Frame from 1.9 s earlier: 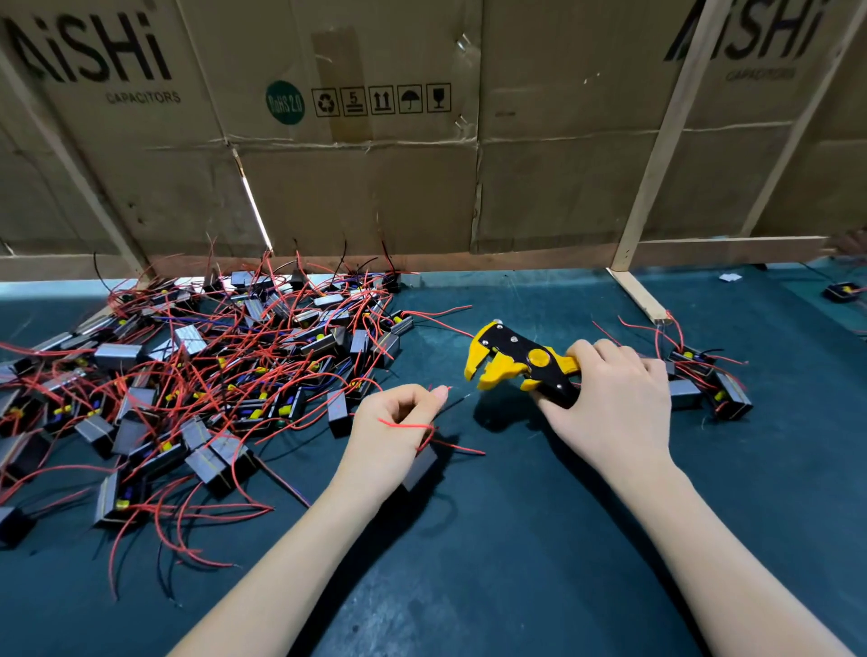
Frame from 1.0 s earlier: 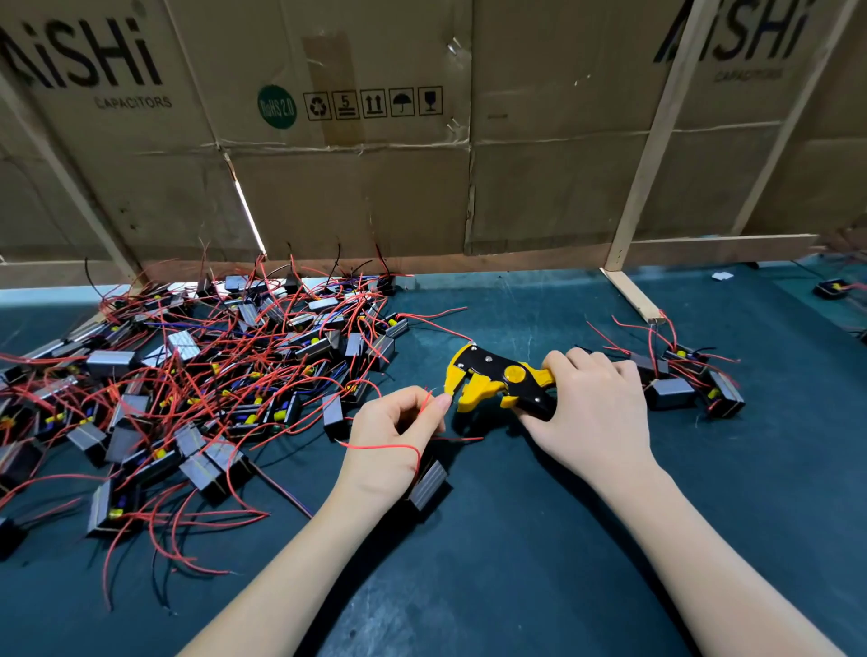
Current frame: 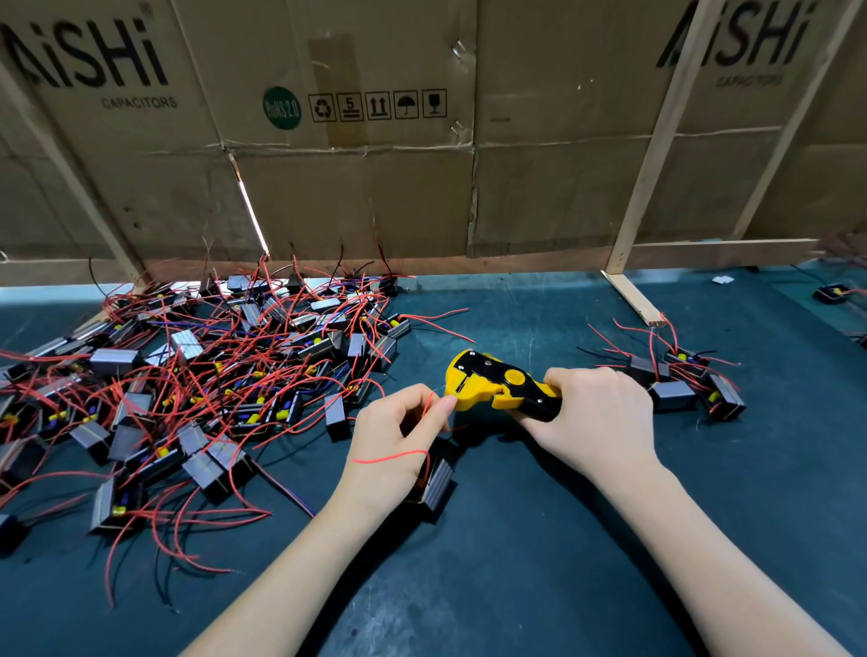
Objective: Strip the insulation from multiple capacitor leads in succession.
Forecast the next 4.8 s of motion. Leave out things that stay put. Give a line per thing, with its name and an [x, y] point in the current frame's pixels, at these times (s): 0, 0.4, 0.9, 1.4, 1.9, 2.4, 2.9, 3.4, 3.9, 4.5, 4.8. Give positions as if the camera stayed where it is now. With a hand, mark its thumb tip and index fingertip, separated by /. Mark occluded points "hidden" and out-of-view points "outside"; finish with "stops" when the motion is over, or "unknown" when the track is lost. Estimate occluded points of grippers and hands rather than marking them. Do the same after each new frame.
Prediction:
yellow and black wire stripper: [501, 383] [532, 355] [520, 400] [581, 357] [550, 398] [578, 334] [511, 360] [501, 361] [525, 353] [551, 347] [564, 346]
black capacitor with red leads: [435, 488] [473, 495] [561, 481] [562, 483] [579, 453] [597, 421] [614, 391] stops
black capacitor with red leads: [336, 416] [336, 416] [368, 403] [400, 389] [409, 402] [408, 404] [442, 545] [446, 550] [443, 556] [460, 552] [441, 499]
black capacitor with red leads: hidden hidden hidden hidden hidden hidden [404, 501] [410, 502] [395, 379] [341, 380] [341, 380]
left hand: [451, 398]/[441, 434] [463, 420]/[464, 419] [377, 411]/[374, 373] [378, 378]/[388, 371] [391, 394]/[403, 383] [388, 397]/[402, 386] [424, 414]/[425, 412] [427, 528]/[438, 486] [370, 371]/[375, 353] [477, 576]/[496, 534] [480, 528]/[467, 515]
right hand: [515, 410]/[560, 413] [538, 381]/[582, 371] [527, 420]/[563, 401] [570, 391]/[614, 388] [559, 419]/[602, 391] [575, 344]/[604, 328] [485, 387]/[483, 407] [480, 398]/[470, 415] [491, 380]/[477, 405] [506, 364]/[494, 398] [512, 366]/[517, 391]

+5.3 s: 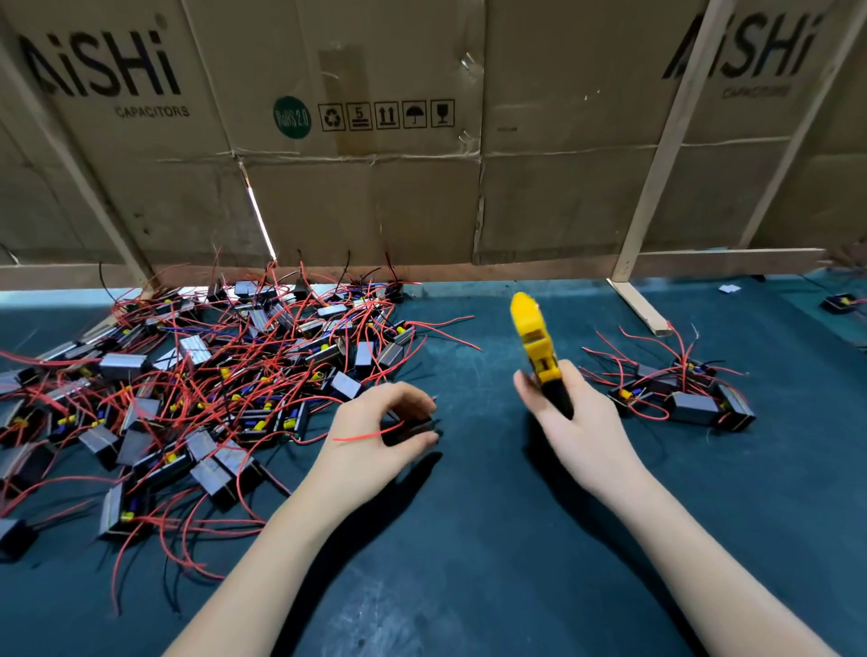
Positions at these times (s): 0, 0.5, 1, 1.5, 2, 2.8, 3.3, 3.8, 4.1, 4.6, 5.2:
yellow and black wire stripper: [540, 356] [587, 340] [560, 345] [536, 364] [528, 364] [534, 365] [533, 368] [532, 371] [530, 373] [528, 370] [527, 379]
black capacitor with red leads: [406, 431] [415, 443] [420, 477] [411, 483] [423, 481] [420, 479] [421, 483] [428, 494] [431, 488] [428, 494] [425, 504]
left hand: [431, 440]/[431, 411] [408, 409]/[412, 410] [429, 407]/[433, 408] [434, 400]/[443, 420] [447, 398]/[455, 417] [440, 402]/[447, 419] [447, 409]/[452, 428] [454, 419]/[463, 431] [451, 413]/[462, 424] [451, 418]/[457, 429] [457, 430]/[459, 438]
right hand: [522, 375]/[535, 399] [557, 348]/[541, 381] [527, 368]/[537, 393] [532, 386]/[567, 386] [530, 387]/[575, 387] [536, 385]/[579, 393] [534, 387]/[577, 387] [534, 391]/[575, 385] [532, 393]/[574, 385] [531, 393]/[570, 388] [529, 400]/[583, 415]

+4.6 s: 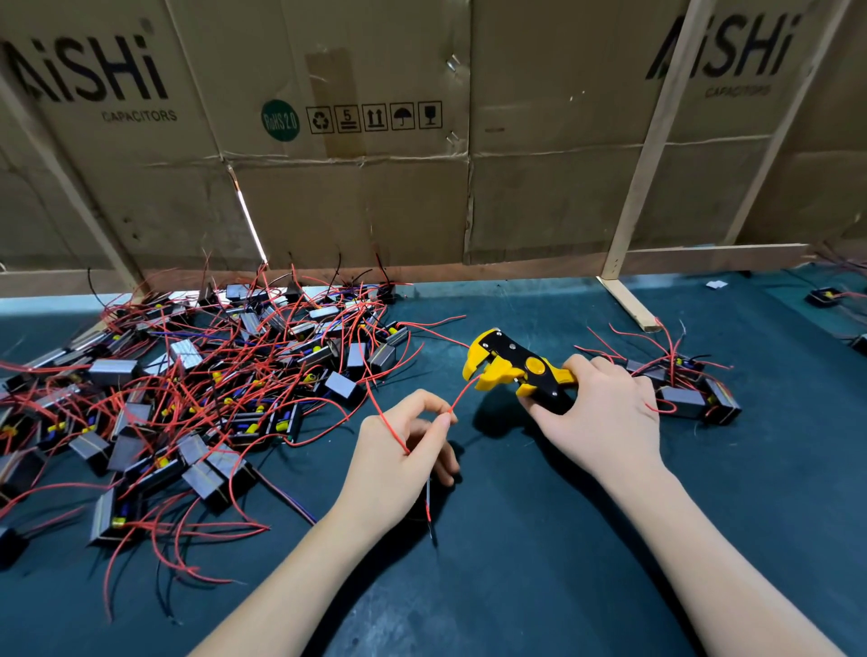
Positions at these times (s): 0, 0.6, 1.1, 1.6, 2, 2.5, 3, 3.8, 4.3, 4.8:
yellow and black wire stripper: [519, 368] [518, 376] [544, 360] [550, 357] [546, 360] [553, 364] [568, 349] [499, 377] [499, 371] [527, 358]
black capacitor with red leads: [421, 493] [418, 503] [433, 466] [428, 466] [419, 485] [407, 477] [403, 470] [410, 476] [413, 475] [443, 458]
left hand: [443, 417]/[449, 428] [449, 429]/[451, 437] [439, 425]/[443, 416] [410, 394]/[438, 413] [414, 418]/[432, 447] [404, 416]/[421, 444] [400, 410]/[419, 434] [432, 405]/[419, 456] [435, 410]/[421, 463] [420, 415]/[423, 375]
right hand: [522, 390]/[561, 385] [520, 397]/[573, 411] [542, 381]/[587, 378] [547, 375]/[589, 378] [565, 386]/[607, 371] [576, 394]/[600, 372] [581, 375]/[625, 361] [508, 401]/[546, 388] [507, 394]/[549, 385] [532, 381]/[576, 375]

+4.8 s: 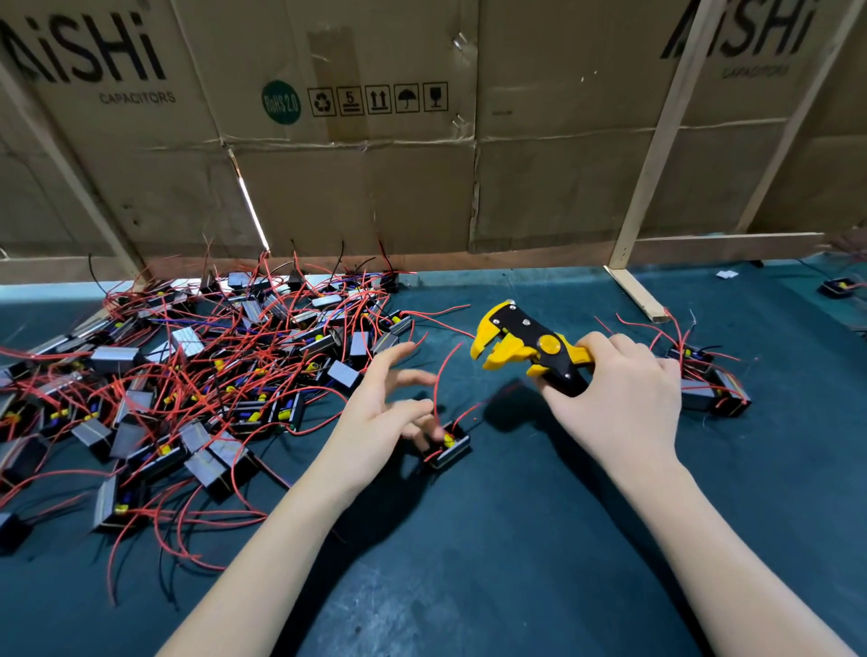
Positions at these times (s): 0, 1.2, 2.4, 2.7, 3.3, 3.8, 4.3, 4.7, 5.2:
yellow and black wire stripper: [532, 348] [508, 371] [503, 376] [502, 377] [509, 372] [533, 352] [497, 373] [498, 375] [549, 332]
black capacitor with red leads: [447, 448] [456, 445] [453, 454] [454, 454] [455, 451] [437, 444] [424, 437] [423, 442] [542, 400]
left hand: [424, 405]/[427, 364] [457, 423]/[464, 435] [460, 432]/[467, 442] [461, 430]/[464, 438] [461, 422]/[465, 442] [443, 412]/[449, 432] [439, 421]/[440, 442] [438, 423]/[447, 441] [476, 445]/[491, 388]
right hand: [537, 371]/[583, 366] [529, 391]/[560, 373] [541, 376]/[560, 361] [551, 366]/[569, 366] [546, 373]/[572, 367] [558, 372]/[588, 355] [536, 377]/[556, 358] [536, 382]/[561, 379] [551, 351]/[596, 342]

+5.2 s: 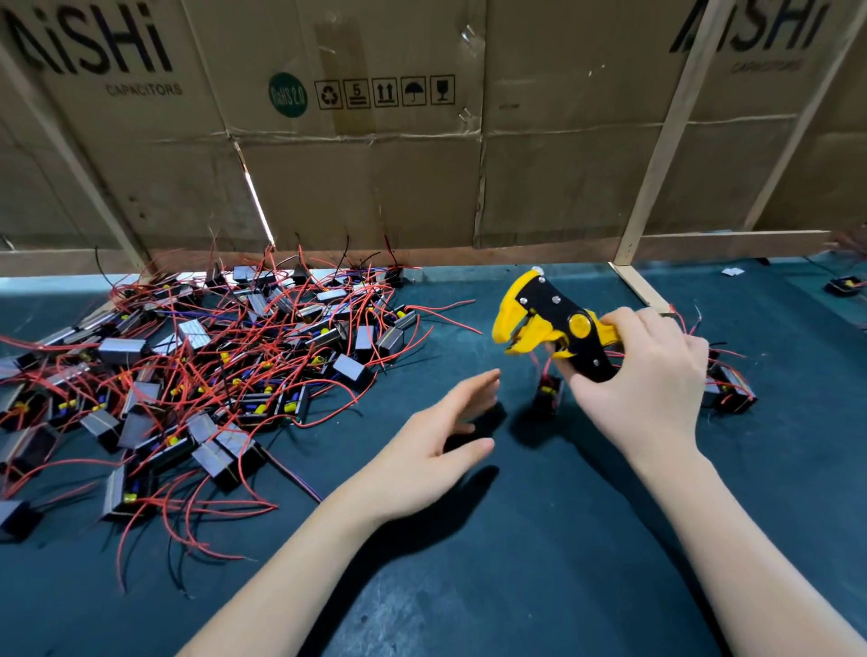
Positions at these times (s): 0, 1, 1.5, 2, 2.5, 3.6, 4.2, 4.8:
yellow and black wire stripper: [555, 326] [600, 309] [572, 326] [555, 335] [553, 340] [535, 347] [533, 352] [538, 346]
black capacitor with red leads: [547, 394] [628, 389] [676, 386] [676, 386] hidden hidden hidden hidden
black capacitor with red leads: [352, 371] [453, 374] [493, 439] [488, 451] [439, 443] [421, 448] hidden hidden
left hand: [481, 438]/[497, 382] [441, 394]/[446, 378] [451, 403]/[480, 403] [505, 462]/[527, 426] [464, 397]/[465, 397] [453, 395]/[464, 405] [455, 403]/[464, 413] [456, 397]/[464, 405]
right hand: [557, 346]/[602, 337] [575, 329]/[600, 351] [546, 343]/[553, 364] [535, 354]/[559, 378] [550, 364]/[596, 370] [540, 373]/[582, 376] [543, 377]/[585, 373] [540, 370]/[588, 379]

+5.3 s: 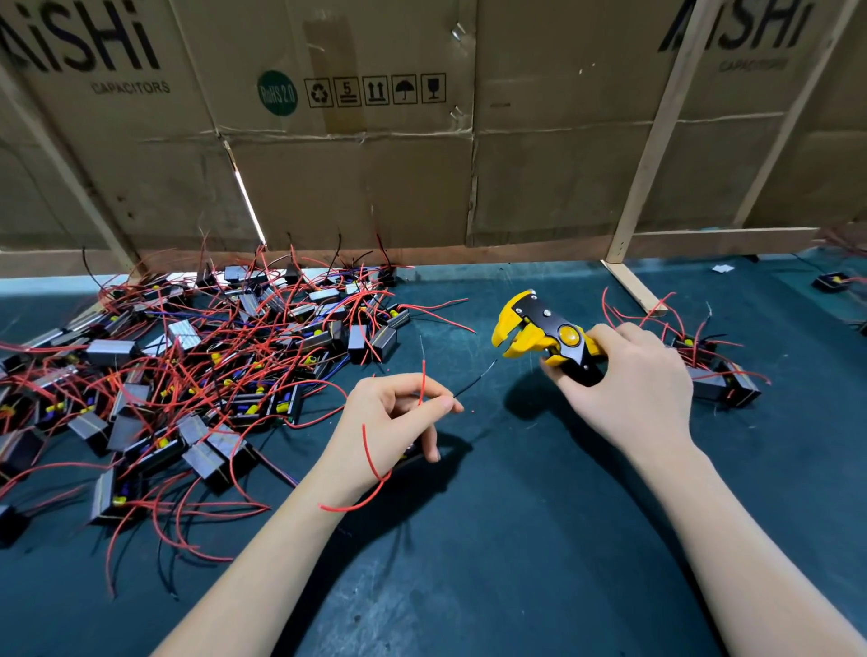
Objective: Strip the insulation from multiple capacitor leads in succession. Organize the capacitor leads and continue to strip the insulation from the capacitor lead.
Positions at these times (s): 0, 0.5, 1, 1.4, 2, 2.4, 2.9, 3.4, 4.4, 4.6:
yellow and black wire stripper: [550, 337] [536, 355] [572, 328] [519, 355] [502, 370] [499, 375] [506, 375] [547, 328] [574, 338] [572, 319]
left hand: [449, 397]/[457, 409] [449, 402]/[458, 413] [454, 408]/[460, 420] [458, 395]/[471, 441] [467, 417]/[467, 464] [468, 421]/[467, 469] [469, 422]/[466, 470] [448, 386]/[471, 377] [302, 371]/[307, 368] [306, 332]/[315, 322]
right hand: [549, 361]/[590, 364] [545, 382]/[585, 381] [566, 354]/[609, 370] [524, 379]/[561, 375] [517, 393]/[549, 375] [517, 396]/[547, 376] [526, 402]/[564, 400] [560, 353]/[592, 348] [575, 360]/[606, 365] [557, 344]/[586, 359]

